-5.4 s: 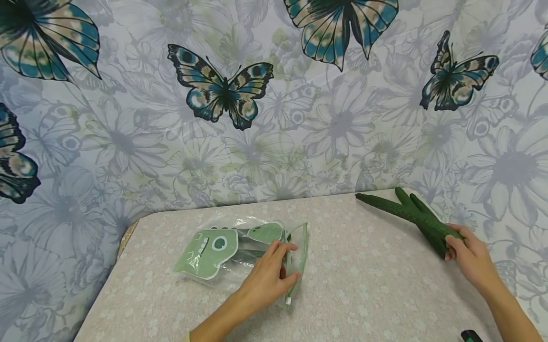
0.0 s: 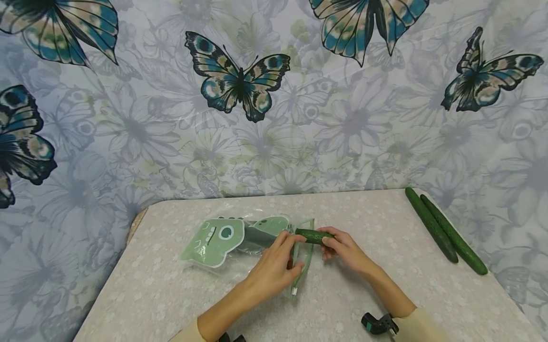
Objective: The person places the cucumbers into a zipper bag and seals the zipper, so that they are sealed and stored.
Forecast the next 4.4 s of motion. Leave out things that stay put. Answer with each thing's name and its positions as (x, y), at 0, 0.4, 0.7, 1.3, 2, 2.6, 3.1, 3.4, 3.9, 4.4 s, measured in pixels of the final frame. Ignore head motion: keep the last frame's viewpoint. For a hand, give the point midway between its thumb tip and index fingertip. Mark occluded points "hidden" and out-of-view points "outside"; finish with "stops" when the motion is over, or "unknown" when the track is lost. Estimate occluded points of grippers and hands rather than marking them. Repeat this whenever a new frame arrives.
long green cucumber: (278, 235) (265, 233) (261, 235) (263, 240) (256, 237) (251, 237) stops
long green cucumber: (431, 224) (431, 224) (431, 224) (431, 224) (431, 224) (431, 224) (431, 224) (431, 224) (431, 224) (442, 231)
left hand: (299, 252) (295, 252) (296, 255) (298, 256) (299, 254) (297, 253) (296, 256) (297, 258) (298, 262) (291, 267)
right hand: (313, 235) (297, 237) (290, 237) (297, 247) (288, 244) (291, 247) (304, 244) (343, 244) (401, 250) (442, 248)

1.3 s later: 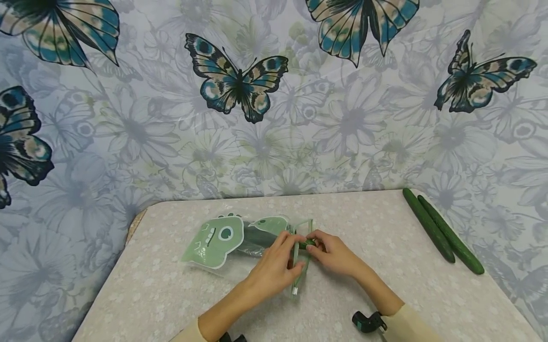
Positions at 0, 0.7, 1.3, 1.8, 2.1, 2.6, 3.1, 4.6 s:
long green cucumber: (264, 237) (257, 235) (253, 235) stops
left hand: (298, 252) (299, 250) (298, 249) (297, 252) (297, 254) (299, 258) (292, 263) (285, 271)
right hand: (297, 244) (288, 241) (291, 244) (303, 241) (341, 240) (397, 244) (435, 241) (450, 232)

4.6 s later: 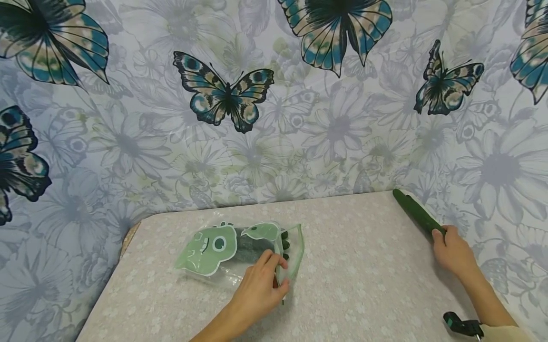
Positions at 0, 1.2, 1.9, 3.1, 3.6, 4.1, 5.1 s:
long green cucumber: (420, 217) (397, 218) (378, 224) (355, 240) (336, 248) (319, 249) (289, 256)
right hand: (434, 228) (417, 227) (401, 232) (381, 244) (364, 247) (349, 247) (317, 250)

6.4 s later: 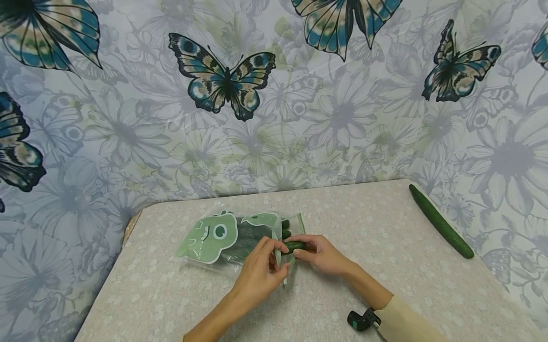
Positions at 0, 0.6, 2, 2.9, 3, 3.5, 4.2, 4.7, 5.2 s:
long green cucumber: (261, 250) (258, 252) (244, 252) (245, 253) (245, 253) (245, 253) (245, 253) hidden hidden
long green cucumber: (441, 222) (441, 222) (441, 222) (441, 222) (441, 222) (442, 220) (442, 219) (441, 209) (438, 207)
left hand: (281, 259) (282, 258) (262, 243) (258, 244) (258, 244) (259, 245) (256, 242) (252, 240) (252, 240)
right hand: (283, 246) (288, 250) (274, 247) (395, 219) (407, 218) (446, 223) (446, 231) (449, 219) (446, 217)

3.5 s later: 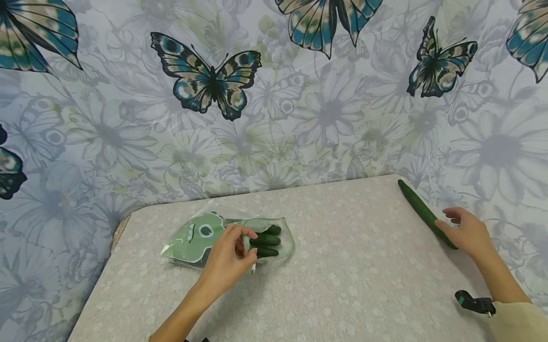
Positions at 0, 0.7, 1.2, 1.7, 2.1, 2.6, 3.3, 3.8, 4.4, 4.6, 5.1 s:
long green cucumber: (426, 214) (427, 213) (425, 203) (422, 201) (411, 206) (396, 210) (373, 214) (352, 214) (326, 228) (313, 233) (300, 236)
right hand: (433, 216) (433, 224) (436, 212) (433, 211) (422, 214) (409, 217) (387, 220) (368, 222) (346, 231) (336, 233) (322, 233)

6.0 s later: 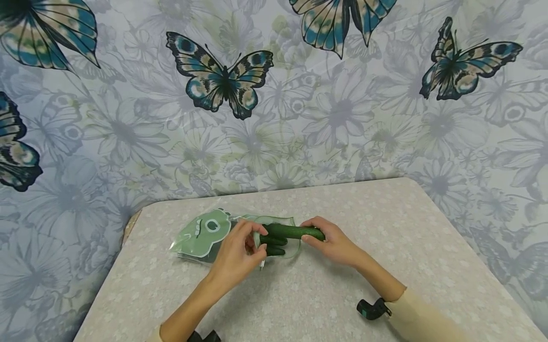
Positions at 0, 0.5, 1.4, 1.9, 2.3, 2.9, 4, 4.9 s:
clear zipper bag with green dinosaur print: (234, 237) (233, 237) (233, 238) (233, 238) (233, 237) (234, 238) (237, 248) (237, 249)
long green cucumber: (274, 230) (279, 231) (269, 230) (248, 230) (243, 227) (245, 227) hidden hidden
left hand: (259, 241) (258, 241) (258, 241) (258, 241) (258, 241) (259, 241) (265, 290) (249, 300)
right hand: (295, 233) (311, 238) (298, 235) (278, 232) (271, 231) (289, 235) (289, 273) (261, 295)

